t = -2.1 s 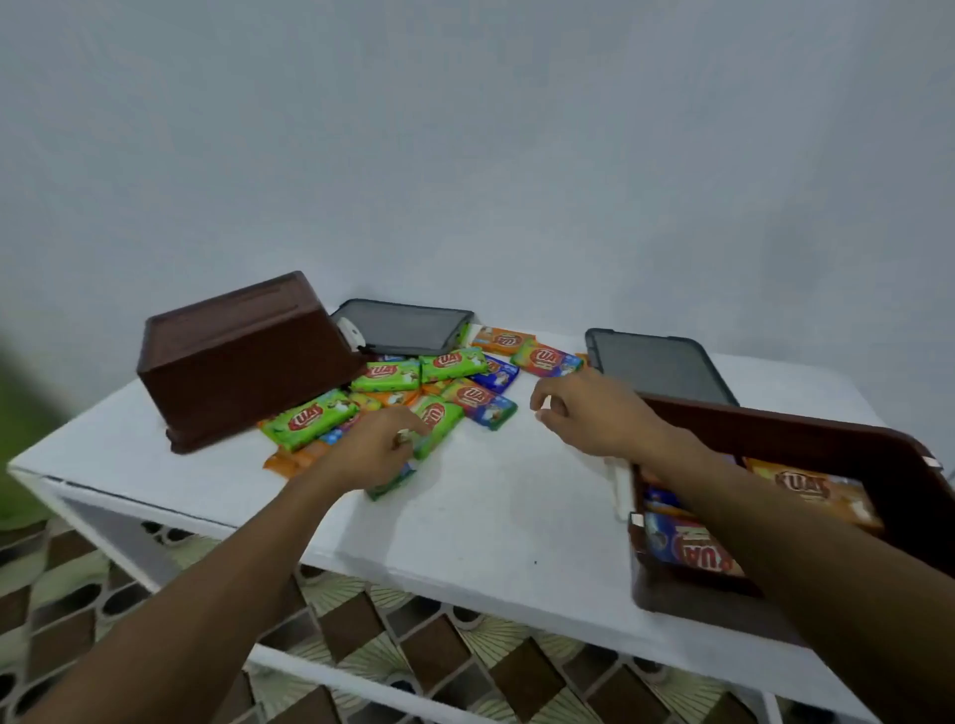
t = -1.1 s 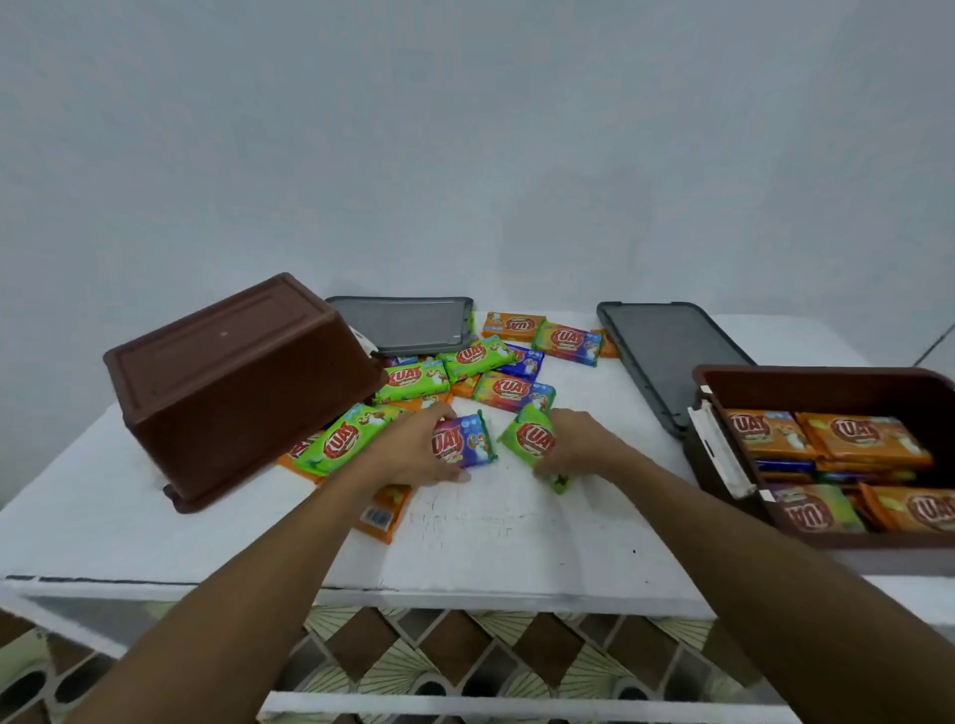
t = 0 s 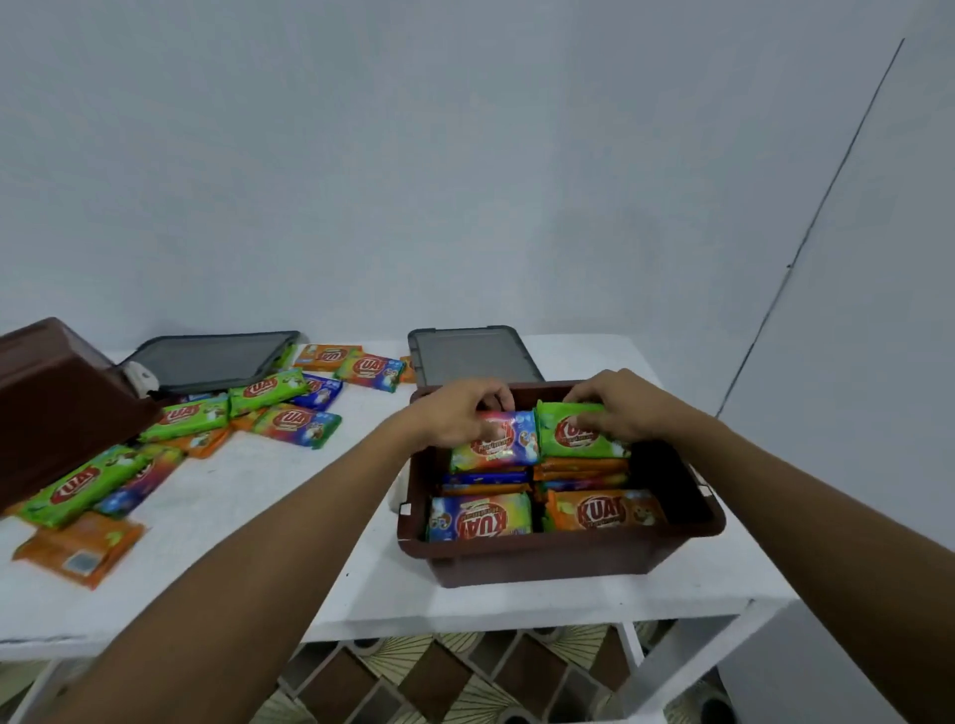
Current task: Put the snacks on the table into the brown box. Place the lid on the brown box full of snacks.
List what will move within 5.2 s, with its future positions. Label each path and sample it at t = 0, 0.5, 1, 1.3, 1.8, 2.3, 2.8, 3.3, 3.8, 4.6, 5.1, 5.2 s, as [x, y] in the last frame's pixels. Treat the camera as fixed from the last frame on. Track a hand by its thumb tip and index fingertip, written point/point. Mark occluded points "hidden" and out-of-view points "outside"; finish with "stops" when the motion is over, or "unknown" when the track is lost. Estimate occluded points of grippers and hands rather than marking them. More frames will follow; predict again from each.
green snack packet: [185, 417] [185, 417] [185, 417] [185, 417] [194, 415] [243, 436] [236, 427] [439, 440] [485, 508] [476, 513] stops
rainbow snack packet: [295, 424] [295, 424] [295, 424] [295, 424] [279, 423] [313, 447] [324, 417] [568, 458] [599, 501] stops
left hand: [501, 430]/[511, 409] [503, 453]/[508, 422] [489, 439]/[490, 414] [393, 388]/[402, 382] [180, 438]/[185, 411] [224, 455]/[233, 404] [232, 391]/[256, 393] [453, 412]/[471, 413] [513, 497]/[510, 493] [496, 406]/[499, 399] [434, 355]/[422, 366] [433, 343]/[419, 348]
right hand: [570, 421]/[562, 412] [566, 442]/[561, 414] [558, 443]/[549, 416] [495, 388]/[488, 388] [275, 431]/[276, 413] [286, 468]/[307, 417] [288, 404]/[295, 402] [547, 445]/[536, 441] [590, 497]/[564, 482] [562, 397]/[553, 395] [517, 356]/[522, 349] [516, 339]/[524, 334]

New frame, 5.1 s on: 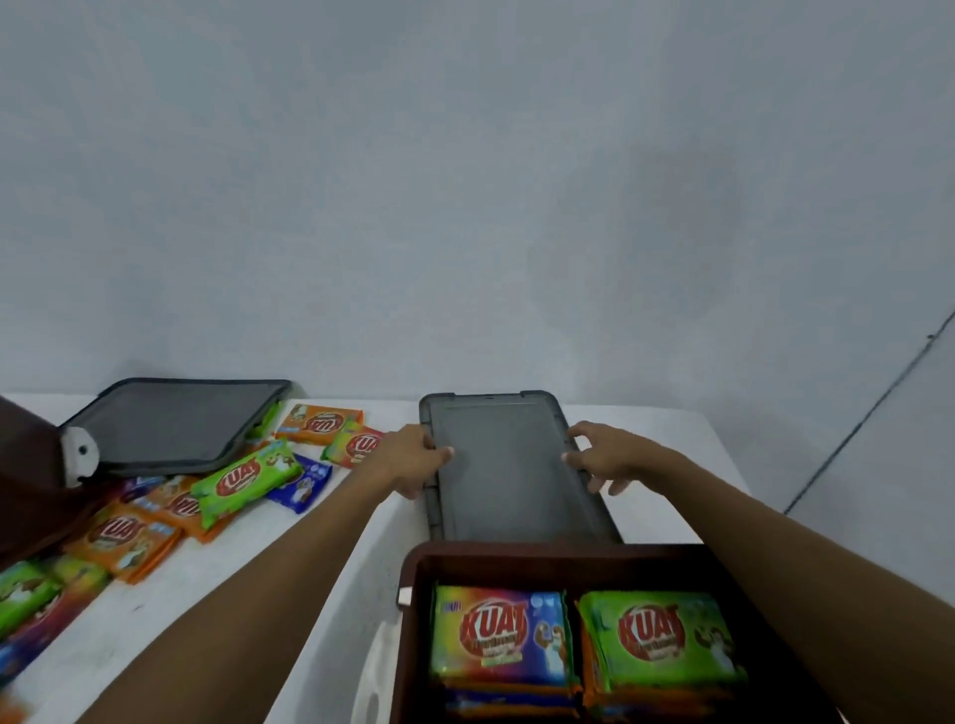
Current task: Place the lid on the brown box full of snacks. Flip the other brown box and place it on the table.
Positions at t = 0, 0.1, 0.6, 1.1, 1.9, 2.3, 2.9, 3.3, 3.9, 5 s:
grey plastic lid: [510, 470] [514, 466] [556, 353] [625, 629] [594, 614] [581, 612] [585, 609] [575, 610] [518, 582] [553, 504]
brown plastic box: [597, 642] [597, 642] [597, 642] [597, 642] [597, 642] [597, 642] [597, 642] [597, 642] [522, 711] [540, 602]
left hand: [449, 447]/[433, 458] [449, 429]/[431, 432] [350, 322]/[441, 379] [444, 564]/[426, 558] [460, 654]/[439, 600] [431, 671]/[396, 596] [435, 698]/[407, 645] [398, 689]/[402, 634] [336, 667]/[330, 620] outside/[136, 657]
right hand: [560, 454]/[566, 436] [561, 430]/[570, 416] [667, 347]/[657, 328] outside [765, 697]/[783, 625] outside/[767, 621] outside/[817, 640] outside/[846, 618] [703, 715]/[710, 656] outside/[274, 643]

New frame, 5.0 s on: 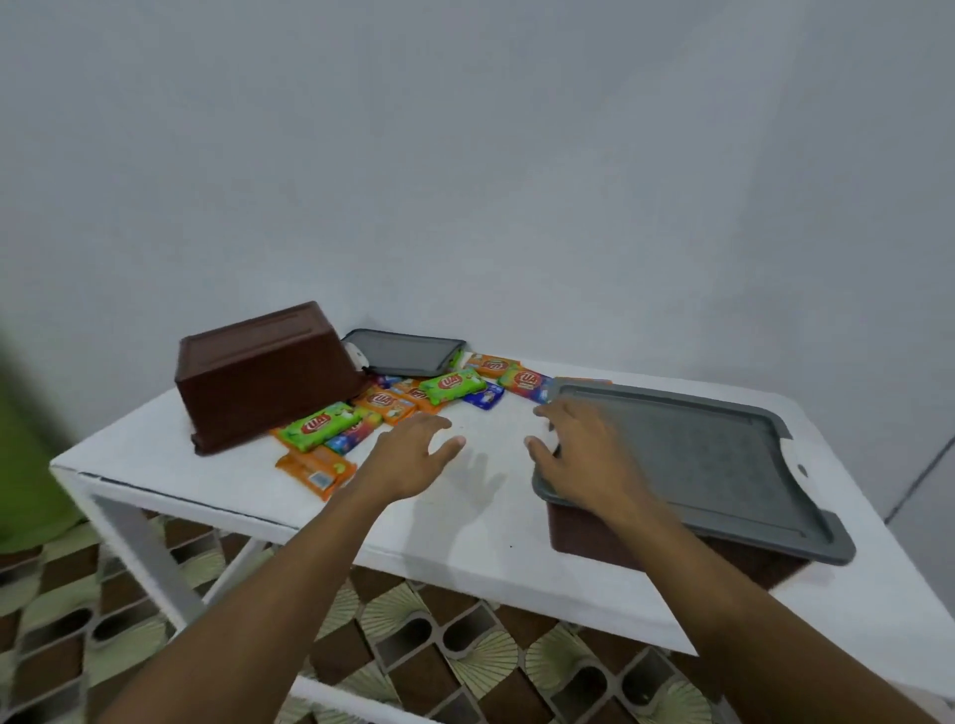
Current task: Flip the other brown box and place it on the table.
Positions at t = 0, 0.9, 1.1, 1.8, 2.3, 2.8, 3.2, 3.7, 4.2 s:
brown plastic box: [269, 376] [284, 375] [282, 376] [232, 357] [206, 392] [205, 426] [205, 428] [190, 406] [158, 418]
green snack packet: [316, 425] [308, 415] [321, 408] [189, 378] stops
orange snack packet: [316, 470] [284, 454] [294, 445] [170, 423] stops
left hand: [461, 436]/[450, 420] [230, 398]/[217, 358] [208, 399]/[208, 361] [108, 334]/[146, 347] [46, 297]/[115, 318] [103, 353]/[129, 357] [118, 353]/[143, 357] [115, 335]/[138, 340] [84, 349]/[111, 353]
right hand: [527, 436]/[535, 407] [281, 467]/[291, 428] [293, 454]/[309, 422] [214, 292]/[274, 305] [266, 329]/[264, 344] [251, 373]/[265, 369] [267, 372]/[275, 373] [262, 359]/[268, 363] [241, 372]/[253, 373]

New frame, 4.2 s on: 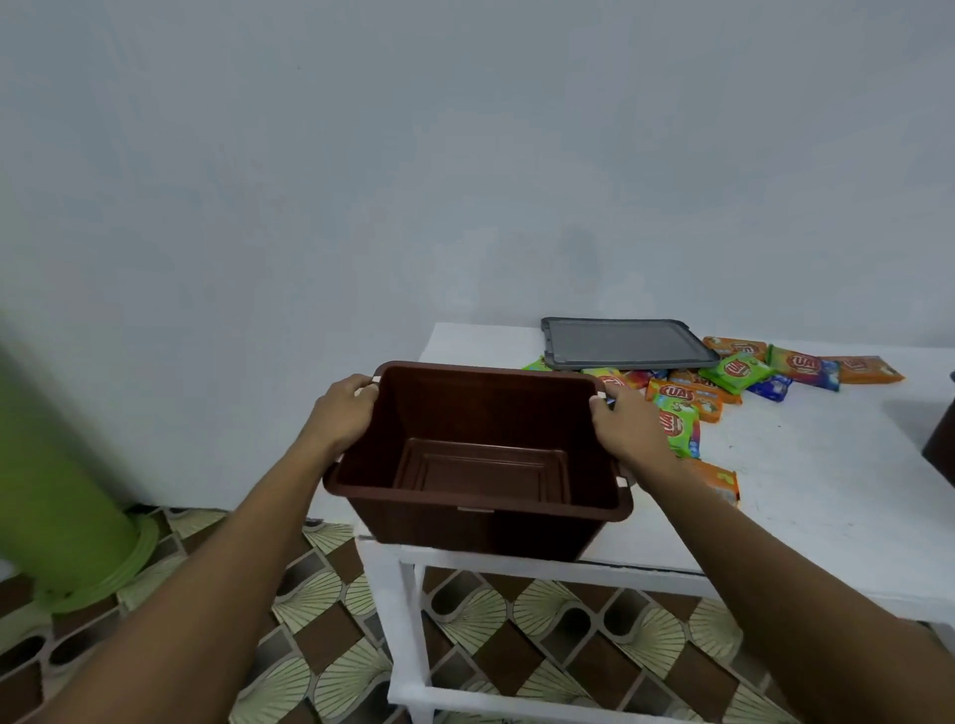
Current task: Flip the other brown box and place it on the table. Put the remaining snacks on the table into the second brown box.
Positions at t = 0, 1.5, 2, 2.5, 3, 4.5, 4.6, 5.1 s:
brown plastic box: [480, 460] [497, 439] stops
green snack packet: [676, 425] [715, 421] [676, 355] [456, 416] [452, 448] [472, 437] stops
orange snack packet: [710, 479] [848, 466] [765, 359] [553, 385] [533, 449] stops
rainbow snack packet: hidden hidden [676, 434] [676, 434] [676, 434] [728, 448] [754, 452] [780, 456]
rainbow snack packet: hidden [631, 395] [631, 395] [631, 395] [631, 395] [631, 395] [631, 395] [651, 391]
left hand: [370, 382]/[381, 381] [703, 450]/[653, 394] [681, 364]/[642, 344] [468, 411]/[473, 404] [465, 441]/[472, 426] [698, 345]/[690, 358] [718, 360]/[696, 373] [684, 423]/[650, 391]
right hand: [595, 394]/[587, 391] [838, 450]/[824, 473] [736, 350]/[723, 364] [547, 384]/[540, 371] [537, 428]/[526, 419] [761, 466]/[742, 455] [775, 466]/[773, 458] [790, 486]/[776, 435]

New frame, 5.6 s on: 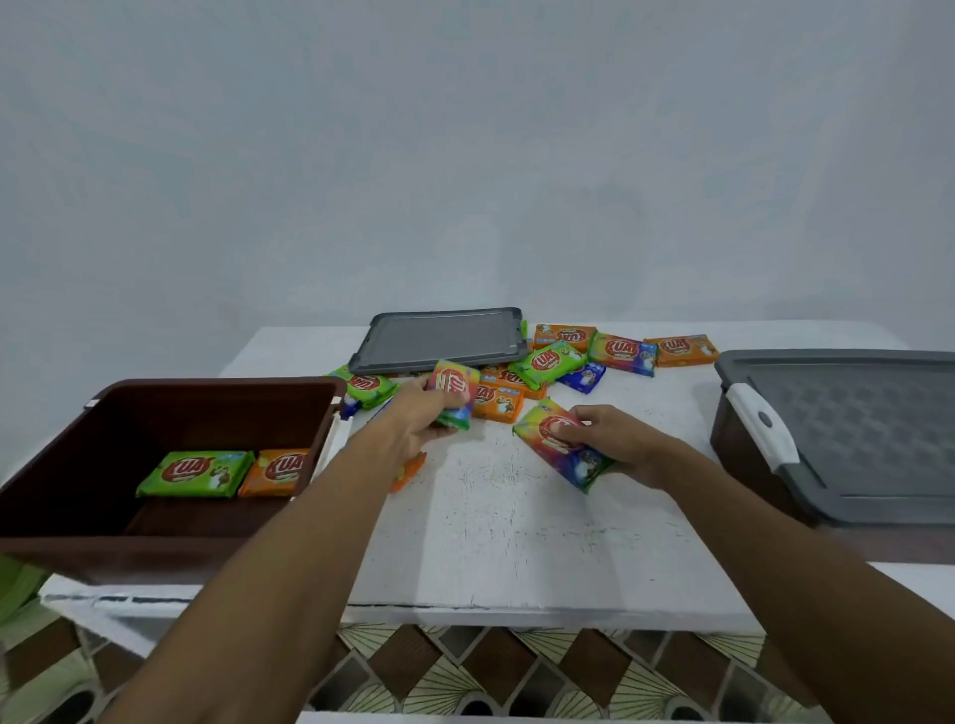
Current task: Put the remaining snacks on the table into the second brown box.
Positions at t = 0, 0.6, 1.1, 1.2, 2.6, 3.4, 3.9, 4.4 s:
rainbow snack packet: [564, 442] [352, 381] [256, 505] [258, 515] [248, 529] stops
rainbow snack packet: [452, 394] [221, 390] [165, 511] [166, 515] hidden [159, 531] stops
blue snack packet: [393, 405] [393, 405] [393, 405] [393, 405] [393, 405] [446, 407] [455, 393] [231, 390]
orange snack packet: [494, 400] [494, 400] [494, 400] [494, 400] [484, 398] [529, 429] [538, 410] [363, 376]
left hand: [474, 402]/[455, 387] [236, 370]/[245, 367] [182, 498]/[203, 499] [181, 499]/[207, 499] [376, 359]/[381, 362] [456, 425]/[432, 388] [463, 370]/[469, 381] [243, 363]/[266, 382]
right hand: [547, 428]/[559, 425] [333, 366]/[347, 370] [243, 492]/[251, 488] [246, 507]/[251, 507] [466, 442]/[474, 398] [533, 433]/[536, 421] [539, 373]/[536, 380] [337, 358]/[347, 370]

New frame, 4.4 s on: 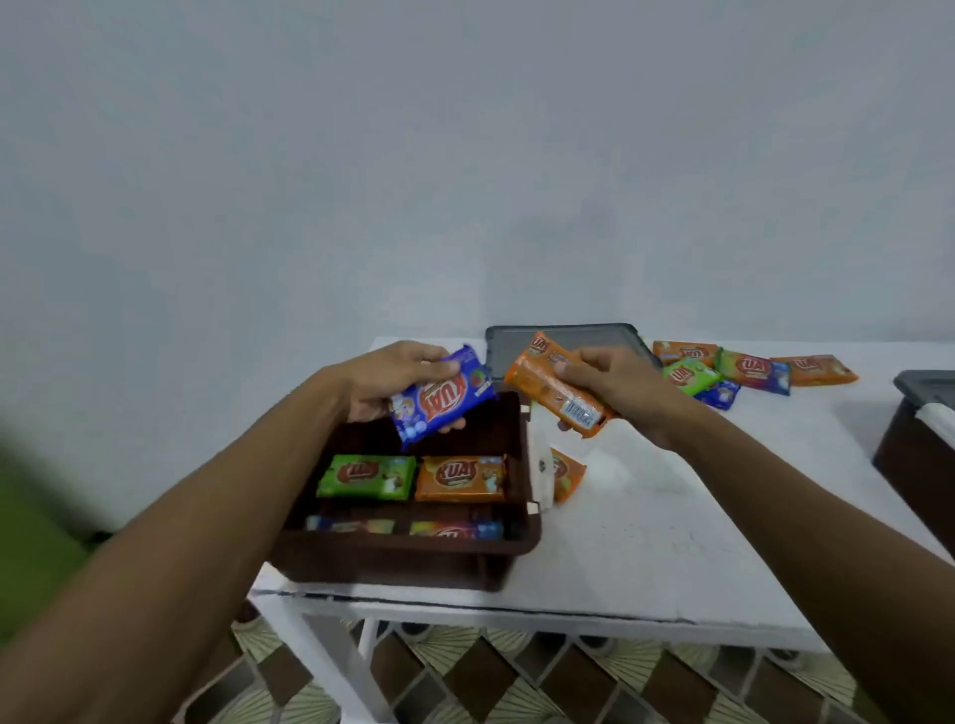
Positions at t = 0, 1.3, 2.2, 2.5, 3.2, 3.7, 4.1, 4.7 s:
blue snack packet: [442, 396] [362, 479] [368, 472] [374, 464] stops
orange snack packet: [560, 385] [458, 476] stops
orange snack packet: [651, 398] [651, 398] [651, 398] [651, 398] [651, 398] [652, 407] [640, 425] [557, 378]
green snack packet: [689, 375] [689, 375] [689, 375] [689, 375] [680, 379] [686, 411] [712, 427] [662, 393]
left hand: [462, 369]/[464, 388] [388, 460]/[397, 453] [371, 487]/[376, 469] [440, 422]/[436, 418] [654, 402]/[651, 392] [658, 396]/[650, 408] [656, 437]/[641, 405] [568, 368]/[569, 343]
right hand: [553, 367]/[550, 379] [465, 488]/[466, 461] [452, 478]/[464, 456] [512, 396]/[510, 399] [720, 405]/[694, 369] [693, 407]/[691, 379] [710, 420]/[702, 402] [655, 385]/[648, 379]

